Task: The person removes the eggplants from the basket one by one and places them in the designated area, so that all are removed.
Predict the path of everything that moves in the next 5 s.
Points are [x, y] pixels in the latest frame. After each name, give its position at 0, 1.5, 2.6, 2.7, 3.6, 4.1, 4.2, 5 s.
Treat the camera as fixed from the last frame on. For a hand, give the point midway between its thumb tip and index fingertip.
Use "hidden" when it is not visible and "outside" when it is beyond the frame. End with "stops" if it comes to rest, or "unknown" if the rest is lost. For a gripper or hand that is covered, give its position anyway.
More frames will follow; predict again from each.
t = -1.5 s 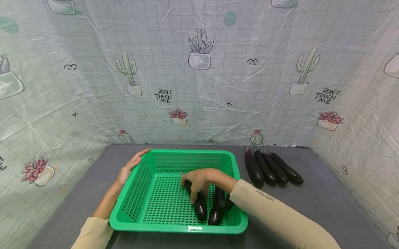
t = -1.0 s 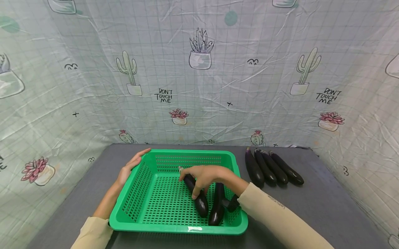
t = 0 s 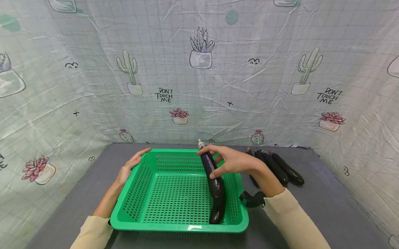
dark purple eggplant: [211, 171] [263, 156] [300, 156] [302, 156] [303, 164] [302, 164] [302, 165] [297, 167]
right hand: [202, 166] [258, 150] [295, 149] [297, 149] [297, 157] [296, 159] stops

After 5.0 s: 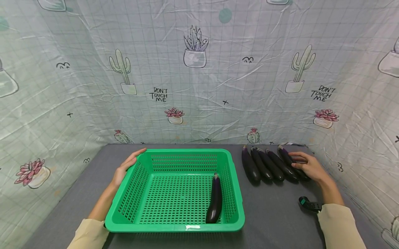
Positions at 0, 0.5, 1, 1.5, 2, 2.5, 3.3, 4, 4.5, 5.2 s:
right hand: [289, 159] [289, 161] [290, 161] [290, 162] [290, 162] [290, 162] [291, 157] [278, 143] [256, 146] [219, 162]

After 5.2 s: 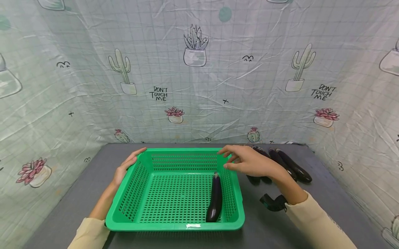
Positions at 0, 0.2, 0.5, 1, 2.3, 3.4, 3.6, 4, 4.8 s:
dark purple eggplant: [216, 199] [216, 199] [216, 199] [213, 199] [210, 198] [211, 188] [213, 185] [217, 179] [235, 167]
right hand: [219, 161] [209, 170] [206, 176] [203, 185] [197, 195] [200, 184] [203, 180] [209, 173] [231, 160]

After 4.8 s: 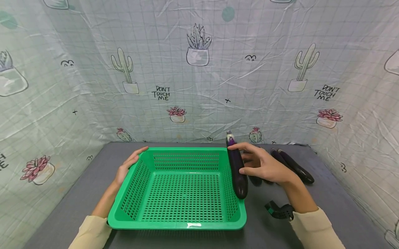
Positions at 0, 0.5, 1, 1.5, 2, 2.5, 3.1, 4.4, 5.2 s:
dark purple eggplant: [237, 167] [253, 161] [273, 153] [287, 151] [299, 150] [311, 152] [316, 156] [313, 161] [307, 163]
right hand: [233, 160] [251, 154] [271, 146] [285, 144] [295, 145] [305, 144] [309, 151] [308, 156] [306, 159]

